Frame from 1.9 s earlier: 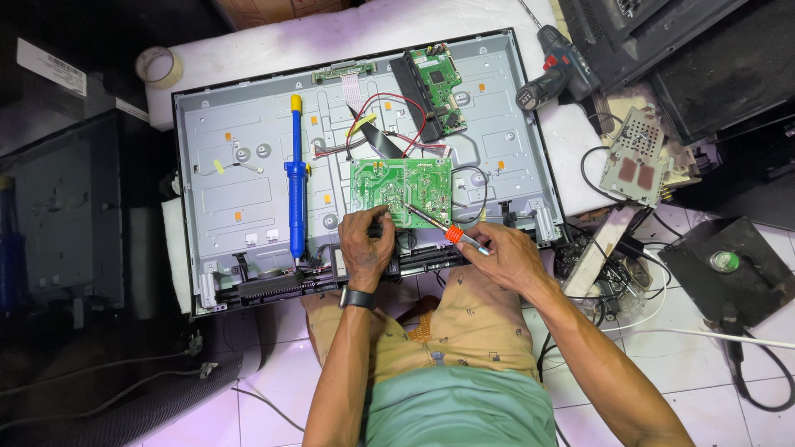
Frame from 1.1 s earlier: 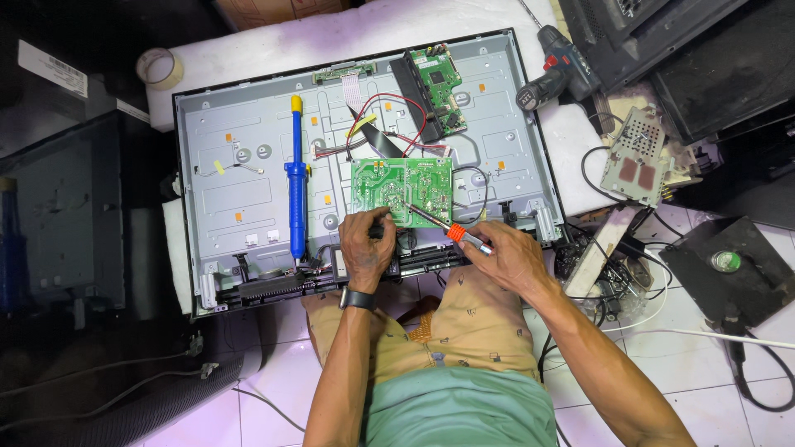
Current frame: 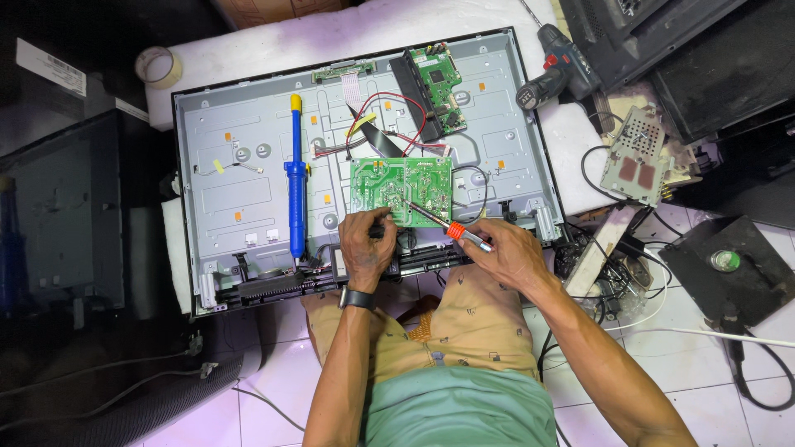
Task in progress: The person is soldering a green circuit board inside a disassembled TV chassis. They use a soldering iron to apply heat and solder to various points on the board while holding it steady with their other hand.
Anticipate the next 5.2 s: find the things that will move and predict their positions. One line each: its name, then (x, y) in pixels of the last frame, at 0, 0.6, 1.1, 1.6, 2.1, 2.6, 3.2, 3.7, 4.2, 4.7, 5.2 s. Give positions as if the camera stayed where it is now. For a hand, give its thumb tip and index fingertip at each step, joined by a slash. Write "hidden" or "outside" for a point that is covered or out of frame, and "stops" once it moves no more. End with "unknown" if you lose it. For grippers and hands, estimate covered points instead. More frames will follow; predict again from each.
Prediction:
soldering iron with orange collar: (455, 231) (455, 231) (457, 236) (456, 237) (457, 232) (457, 232) (456, 235) (456, 237) (454, 239) (457, 244) (466, 246)
left hand: (388, 218)/(389, 211) (387, 221)/(390, 214) (389, 222)/(391, 216) (390, 222)/(393, 217) (390, 222)/(393, 217) (391, 222)/(395, 217) (392, 221)/(394, 215) (364, 212)/(365, 198) (379, 207)/(347, 187) (362, 188)/(353, 179) (362, 190)/(354, 173)
right hand: (462, 243)/(469, 233) (462, 244)/(469, 234) (465, 247)/(471, 237) (462, 248)/(467, 239) (465, 245)/(469, 233) (466, 243)/(468, 232) (464, 246)/(466, 236) (463, 248)/(467, 237) (462, 250)/(467, 239) (465, 257)/(468, 247) (473, 259)/(479, 247)

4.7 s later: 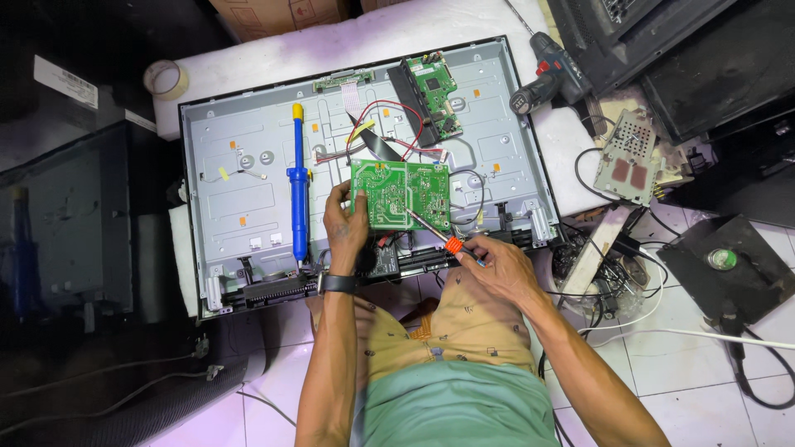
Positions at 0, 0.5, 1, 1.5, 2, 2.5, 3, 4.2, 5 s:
soldering iron with orange collar: (453, 245) (462, 246) (485, 246) (510, 250) (517, 255) (511, 251) (510, 251) (510, 251) (522, 254)
large green circuit board: (400, 196) (404, 188) (423, 177) (436, 184) (453, 172) (454, 168) (452, 167) (451, 168) (465, 170)
left hand: (361, 193)/(352, 183) (360, 194)/(353, 178) (378, 196)/(370, 182) (390, 198)/(383, 186) (406, 202)/(396, 191) (407, 207)/(397, 197) (406, 207)/(397, 197) (404, 207)/(395, 197) (414, 208)/(405, 198)
right hand: (461, 257)/(464, 248) (469, 260)/(475, 247) (491, 260)/(499, 249) (515, 265)/(523, 253) (520, 273)/(527, 264) (511, 267)/(519, 258) (512, 268)/(519, 259) (514, 268)/(520, 260) (525, 271)/(534, 263)

